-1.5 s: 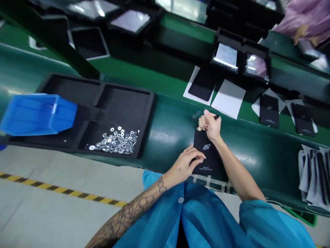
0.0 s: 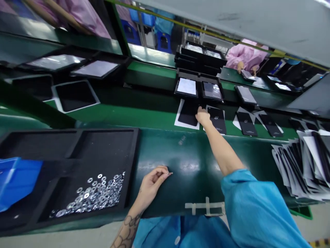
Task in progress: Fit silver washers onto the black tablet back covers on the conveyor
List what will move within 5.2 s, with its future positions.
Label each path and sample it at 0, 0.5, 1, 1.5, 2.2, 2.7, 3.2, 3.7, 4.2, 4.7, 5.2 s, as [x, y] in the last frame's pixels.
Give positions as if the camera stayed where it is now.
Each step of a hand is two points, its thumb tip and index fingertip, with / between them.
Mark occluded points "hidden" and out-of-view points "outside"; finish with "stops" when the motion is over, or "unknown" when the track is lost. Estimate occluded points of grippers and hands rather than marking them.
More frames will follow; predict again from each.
black tablet back cover: [189, 112] [215, 123] [194, 173] stops
black pen-like tool with cream tip: hidden [224, 115] [217, 153] [224, 148] [224, 148] [224, 148] [225, 148] [223, 148] [224, 148] [225, 150] [196, 146]
silver washer: [171, 174] [170, 173] [183, 154] [188, 149] [188, 150] [188, 150] [188, 149] [188, 149] [185, 149] hidden hidden
left hand: [167, 171]/[166, 173] [168, 172]/[166, 172] [182, 155]/[181, 156] [187, 148]/[186, 149] [191, 148]/[188, 150] [188, 150]/[186, 149] [185, 150]/[188, 143] [188, 150]/[186, 150] [186, 151]/[181, 148] [192, 149]/[191, 138] [180, 148]/[177, 141]
right hand: [197, 113]/[200, 108] [214, 116]/[217, 119] [202, 150]/[197, 146] [223, 137]/[219, 138] [222, 137]/[220, 139] [223, 137]/[219, 139] [223, 136]/[223, 143] [222, 136]/[223, 144] [223, 136]/[222, 143] [224, 137]/[227, 148] [194, 134]/[197, 145]

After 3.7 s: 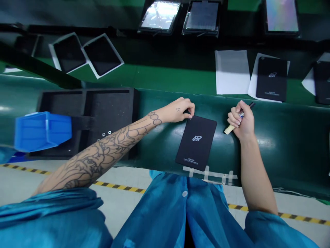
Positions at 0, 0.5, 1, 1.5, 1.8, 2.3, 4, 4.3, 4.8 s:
black tablet back cover: [196, 143] [196, 143] [196, 143] [196, 143] [196, 143] [196, 143] [203, 132] [277, 68] [294, 79]
black pen-like tool with cream tip: [239, 118] [240, 118] [241, 121] [194, 112] [186, 111] [187, 112] [231, 152] [303, 97] outside
silver washer: [191, 117] [190, 117] hidden hidden hidden hidden [190, 108] hidden hidden
left hand: [192, 118]/[190, 118] [191, 119]/[185, 115] [199, 118]/[199, 105] [180, 115]/[177, 107] [122, 131]/[122, 127] [117, 134]/[122, 135] [180, 142]/[183, 142] [175, 147]/[177, 142] unknown
right hand: [241, 100]/[241, 112] [242, 100]/[239, 112] [243, 102]/[246, 119] [188, 93]/[198, 111] [178, 94]/[193, 113] [179, 99]/[193, 117] [220, 138]/[223, 129] [285, 82]/[287, 80] outside

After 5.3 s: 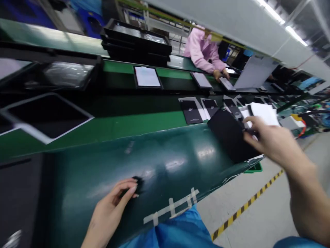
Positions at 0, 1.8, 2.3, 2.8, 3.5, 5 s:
black tablet back cover: [232, 136] [157, 179] stops
black pen-like tool with cream tip: [256, 134] hidden hidden hidden [137, 153] [132, 155]
silver washer: [136, 185] [139, 158] [141, 158] hidden hidden hidden
left hand: [136, 187]/[133, 189] [141, 159]/[140, 158] [143, 158]/[139, 156] [147, 161]/[145, 150] outside outside/[1, 236]

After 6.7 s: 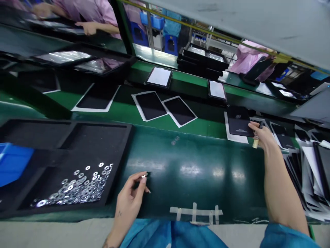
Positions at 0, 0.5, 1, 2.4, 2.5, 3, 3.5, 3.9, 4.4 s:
black tablet back cover: [240, 121] [239, 130] stops
black tablet back cover: [180, 111] [179, 112] [195, 113] [187, 179] stops
black pen-like tool with cream tip: [258, 135] [196, 114] [209, 120] [214, 150] [214, 149] [213, 149] [197, 148] [180, 151] [178, 151]
white paper sheet: [180, 112] [180, 112] [188, 115] [209, 119] stops
silver washer: [145, 176] hidden hidden [175, 155] [175, 155] [176, 155] [177, 156] hidden hidden
left hand: [145, 180]/[146, 176] [134, 187]/[141, 181] [136, 187]/[142, 186] [175, 154]/[175, 155] [175, 154]/[175, 155] [179, 156]/[176, 148] [177, 155]/[174, 144] [94, 171]/[90, 164] [88, 170]/[90, 166]
right hand: [247, 126]/[248, 127] [191, 113]/[193, 110] [204, 119]/[207, 119] [215, 139]/[214, 141] [215, 138]/[213, 141] [213, 138]/[213, 141] [198, 136]/[201, 150] [175, 140]/[183, 154] [172, 143]/[181, 155]

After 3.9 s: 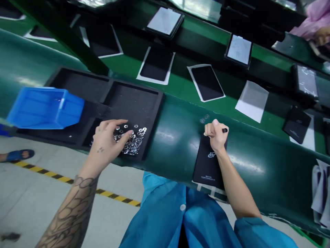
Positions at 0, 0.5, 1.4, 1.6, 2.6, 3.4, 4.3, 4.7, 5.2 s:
black tablet back cover: [210, 160] [210, 160] [210, 160] [210, 160] [269, 109] [284, 116] stops
black tablet back cover: [207, 83] [207, 83] [207, 83] [207, 83] [207, 83] [236, 95] [216, 146] [202, 155] [202, 155]
black pen-like tool with cream tip: [216, 132] [211, 131] [211, 129] [251, 153] [284, 119] [249, 109] [212, 170] [230, 126] [223, 134]
silver washer: hidden hidden [196, 150] [204, 167] hidden hidden [184, 147] [188, 134] [192, 128]
left hand: [131, 130]/[127, 122] [126, 127]/[127, 124] [194, 153]/[193, 155] [203, 168]/[202, 170] [183, 158]/[185, 159] [187, 154]/[187, 157] [184, 147]/[184, 148] [188, 132]/[187, 133] [194, 129]/[189, 128]
right hand: [215, 118]/[216, 136] [207, 121]/[213, 136] [218, 119]/[211, 136] [252, 138]/[241, 147] [273, 112]/[274, 111] [242, 108]/[245, 107] [201, 170]/[200, 167] [223, 119]/[224, 115] [211, 131]/[212, 129]

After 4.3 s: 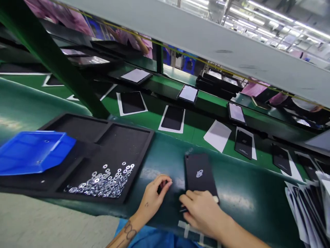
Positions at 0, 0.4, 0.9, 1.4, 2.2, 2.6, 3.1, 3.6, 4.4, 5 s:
black tablet back cover: [201, 177] [189, 189] [189, 189] [189, 189] [189, 189] [189, 189] [189, 189] [189, 189] [193, 185] [237, 142]
black pen-like tool with cream tip: [199, 205] [211, 156] [206, 164] [208, 166] [182, 159] [182, 159] [184, 160] [183, 163] [210, 207] [248, 153]
silver washer: [171, 181] [175, 167] [178, 162] [177, 163] hidden hidden hidden hidden [185, 159] hidden
silver washer: hidden hidden hidden hidden hidden hidden hidden [115, 178] [138, 191] [156, 201]
left hand: [170, 181]/[171, 183] [175, 165]/[174, 167] [180, 161]/[176, 161] [184, 165]/[179, 151] [117, 167]/[115, 160] [113, 170]/[115, 171] [105, 172]/[101, 177] [112, 175]/[113, 178] [187, 199]/[189, 201] [152, 204]/[155, 202]
right hand: [188, 207]/[186, 202] [204, 150]/[205, 147] [195, 163]/[197, 161] [198, 160]/[200, 164] [179, 146]/[186, 160] [175, 151]/[185, 164] [177, 155]/[185, 167] [176, 156]/[185, 167] [202, 196]/[202, 189] [242, 147]/[244, 144]

